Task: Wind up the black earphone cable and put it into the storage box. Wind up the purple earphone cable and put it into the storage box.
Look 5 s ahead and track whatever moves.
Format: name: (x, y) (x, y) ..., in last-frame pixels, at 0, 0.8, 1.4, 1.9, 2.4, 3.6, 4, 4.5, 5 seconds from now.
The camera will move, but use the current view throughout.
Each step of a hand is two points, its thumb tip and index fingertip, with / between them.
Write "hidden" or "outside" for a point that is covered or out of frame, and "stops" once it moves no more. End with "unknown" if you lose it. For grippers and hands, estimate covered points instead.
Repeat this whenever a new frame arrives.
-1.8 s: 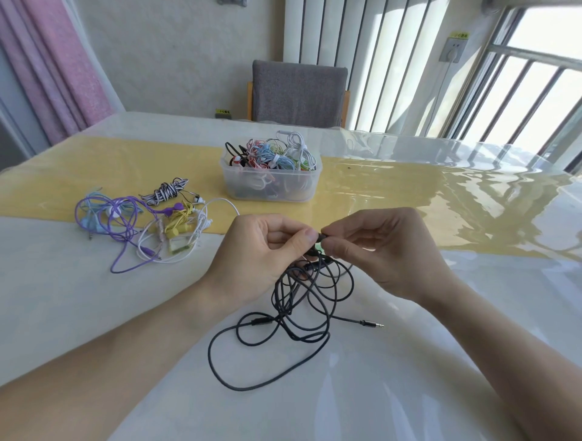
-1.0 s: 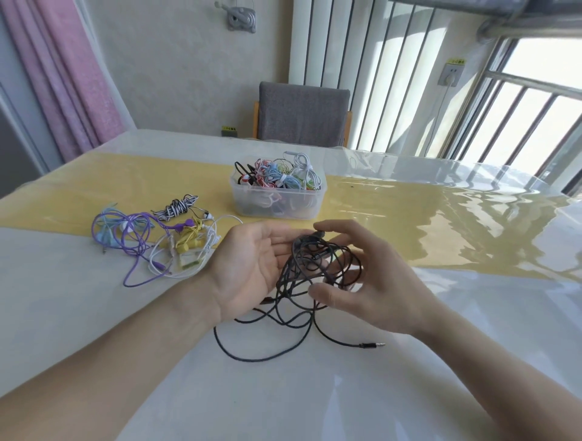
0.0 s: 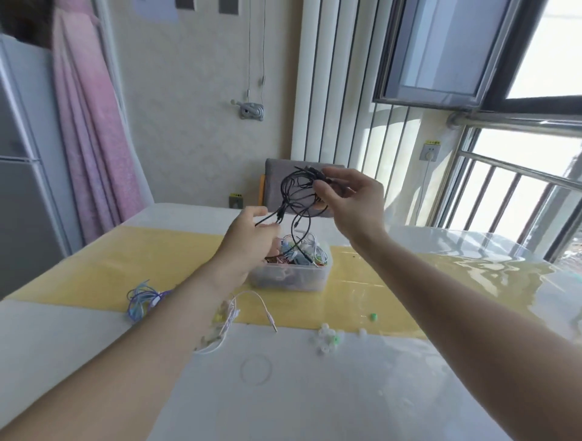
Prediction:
black earphones: (302, 193) (278, 254) (282, 251) (280, 250) (288, 246) stops
purple earphones: (153, 297) (153, 297) (153, 297) (153, 297) (153, 297) (197, 268) (213, 245) (285, 262) (331, 341)
white earphones: (227, 323) (227, 323) (227, 323) (227, 323) (227, 323) (201, 327) (202, 327) (228, 315) (228, 315)
yellow earphones: (220, 318) (220, 318) (220, 318) (220, 318) (220, 318) (211, 314) (218, 330) (214, 338) (214, 338)
left hand: (275, 223)/(268, 209) (277, 252)/(275, 245) (275, 249)/(261, 249) (271, 263)/(271, 239) (264, 245)/(270, 251) (197, 253)/(194, 253) (213, 225)/(213, 230) (282, 245)/(291, 246) (349, 306)/(354, 310)
right hand: (316, 184)/(321, 173) (281, 245)/(268, 249) (288, 251)/(277, 247) (297, 245)/(282, 253) (288, 253)/(305, 268) (226, 269)/(223, 256) (236, 287)/(234, 292) (315, 241)/(295, 250) (361, 313)/(358, 317)

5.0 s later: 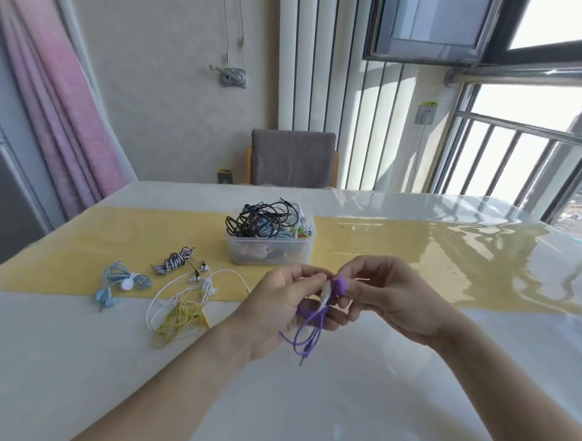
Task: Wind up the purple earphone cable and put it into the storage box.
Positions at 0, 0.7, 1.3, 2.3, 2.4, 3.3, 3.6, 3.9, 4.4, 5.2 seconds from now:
purple earphones: (314, 316) (319, 316) (304, 307) (287, 339) (289, 342) (292, 333) (289, 331) stops
left hand: (328, 280)/(335, 284) (338, 298)/(333, 293) (321, 279)/(322, 287) (305, 317)/(310, 327) (305, 322)/(313, 332) (305, 309)/(308, 307) (303, 306)/(306, 306) (302, 308)/(303, 310) (301, 312)/(301, 317) (299, 314)/(294, 320)
right hand: (340, 287)/(338, 291) (354, 300)/(333, 287) (329, 300)/(329, 297) (348, 306)/(343, 302) (346, 310)/(340, 303) (316, 310)/(318, 306) (320, 307)/(311, 305) (315, 303)/(309, 307) (316, 316)/(308, 316) (313, 311)/(307, 315)

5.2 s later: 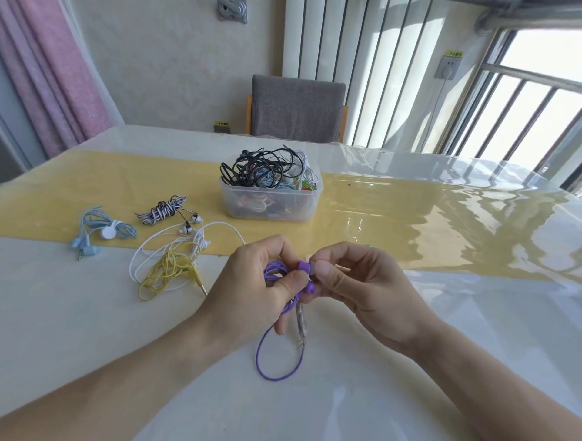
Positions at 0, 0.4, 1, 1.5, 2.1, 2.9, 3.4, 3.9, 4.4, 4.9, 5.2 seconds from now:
purple earphones: (286, 286) (287, 295) (288, 303) (294, 307) (296, 310) (296, 292) (295, 289) (293, 287) (293, 290) (268, 264) (272, 269)
translucent silicone ear tip: (313, 268) (312, 269) (312, 278) (315, 270) (317, 276) (318, 265) (319, 258) (317, 257) (302, 244) (289, 232) (293, 238)
left hand: (301, 270)/(296, 276) (302, 274)/(296, 280) (306, 283)/(312, 293) (318, 279)/(323, 304) (318, 283)/(319, 310) (317, 260)/(322, 285) (308, 257)/(324, 262) (302, 248)/(309, 254) (302, 252)/(303, 257) (280, 227)/(302, 228) (294, 240)/(302, 238)
right hand: (319, 267)/(310, 271) (315, 268)/(312, 272) (315, 282)/(312, 278) (323, 277)/(321, 273) (327, 282)/(320, 279) (324, 258)/(317, 253) (319, 265)/(318, 255) (324, 267)/(318, 254) (319, 263)/(311, 253) (349, 249)/(331, 245) (329, 250)/(315, 251)

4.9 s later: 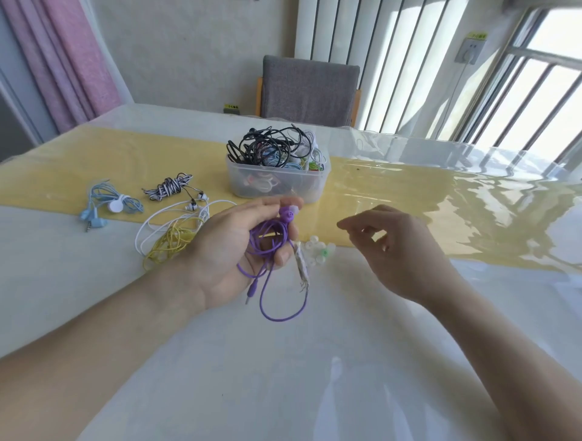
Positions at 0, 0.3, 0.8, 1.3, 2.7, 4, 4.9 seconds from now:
purple earphones: (271, 241) (275, 246) (285, 244) (285, 245) (285, 257) stops
translucent silicone ear tip: (294, 210) (297, 215) (295, 216) (300, 221) (296, 226) (292, 225) (300, 230)
translucent silicone ear tip: hidden (324, 238) (343, 223) (325, 236) (317, 243) (313, 237) hidden
left hand: (284, 204)/(306, 206) (298, 217)/(307, 217) (307, 232)/(311, 223) (311, 236)/(319, 228) (310, 235)/(321, 240) (306, 231)/(314, 236) (311, 242)/(318, 240)
right hand: (355, 231)/(336, 227) (334, 231)/(319, 232) (342, 228)/(348, 231) (327, 254)/(331, 241) (323, 246)/(318, 242) (321, 240)/(314, 240) (316, 242)/(311, 248)

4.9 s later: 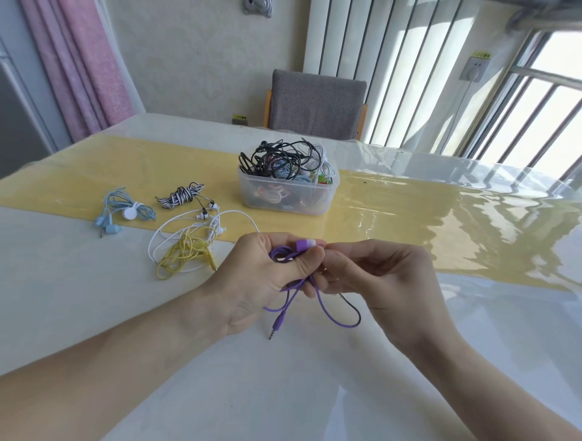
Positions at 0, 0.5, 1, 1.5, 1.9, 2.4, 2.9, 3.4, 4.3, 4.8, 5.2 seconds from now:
purple earphones: (294, 270) (297, 278) (296, 279) (306, 268) (306, 268) (304, 270) stops
translucent silicone ear tip: (311, 243) (307, 244) (307, 244) (307, 233) (301, 230) (303, 235) (301, 238) (298, 235) (294, 239) (298, 236) (299, 233)
left hand: (323, 255)/(328, 252) (321, 252)/(324, 263) (321, 249)/(324, 263) (321, 237)/(330, 245) (318, 239)/(326, 244) (321, 244)/(327, 262) (319, 247)/(322, 265) (321, 243)/(327, 257) (319, 247)/(321, 260) (322, 250)/(316, 259) (320, 244)/(327, 254)
right hand: (327, 255)/(322, 260) (331, 256)/(324, 253) (332, 254)/(322, 260) (332, 249)/(331, 242) (331, 250)/(330, 242) (331, 249)/(330, 249) (326, 256)/(324, 246) (327, 256)/(330, 247) (330, 258)/(327, 261) (332, 257)/(327, 258) (336, 254)/(332, 253)

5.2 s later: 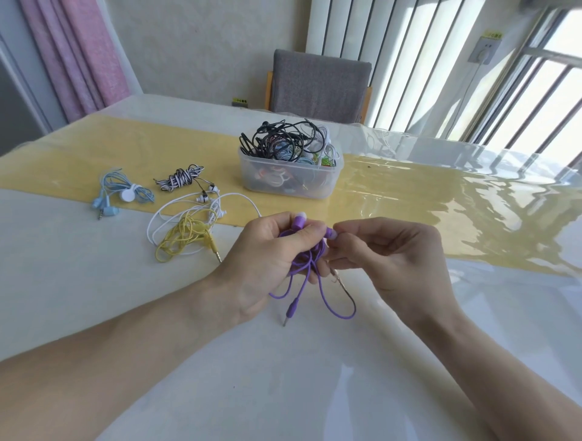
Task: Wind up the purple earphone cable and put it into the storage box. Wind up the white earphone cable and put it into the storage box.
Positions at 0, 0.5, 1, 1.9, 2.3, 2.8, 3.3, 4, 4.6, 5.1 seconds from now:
purple earphones: (307, 256) (307, 254) (296, 241) (284, 44) (271, 138) (264, 132) (254, 147) (247, 118) stops
white earphones: (193, 213) (193, 213) (193, 213) (193, 213) (193, 213) (193, 213) (193, 213) (207, 210) (219, 206) (250, 204)
yellow earphones: (185, 235) (185, 235) (185, 235) (185, 235) (185, 235) (185, 235) (185, 235) (179, 246) (163, 311) (163, 311)
translucent silicone ear tip: (302, 216) (302, 214) (289, 203) hidden hidden hidden hidden hidden hidden hidden
translucent silicone ear tip: (334, 235) (333, 228) (321, 212) hidden hidden hidden hidden hidden hidden hidden
left hand: (324, 227)/(331, 237) (323, 222)/(335, 235) (310, 209)/(324, 216) (268, 12)/(292, 42) (269, 121)/(274, 135) (260, 130)/(237, 145) (257, 152)/(249, 150) (214, 232)/(186, 221) (205, 156)/(199, 169) (250, 143)/(265, 185)
right hand: (341, 237)/(336, 236) (337, 241)/(338, 224) (318, 263)/(334, 196) (301, 63)/(293, 43) (278, 126)/(281, 134) (277, 114)/(285, 105) (265, 146)/(259, 157) (257, 118)/(256, 105) (227, 263)/(225, 222) (289, 189)/(275, 205)

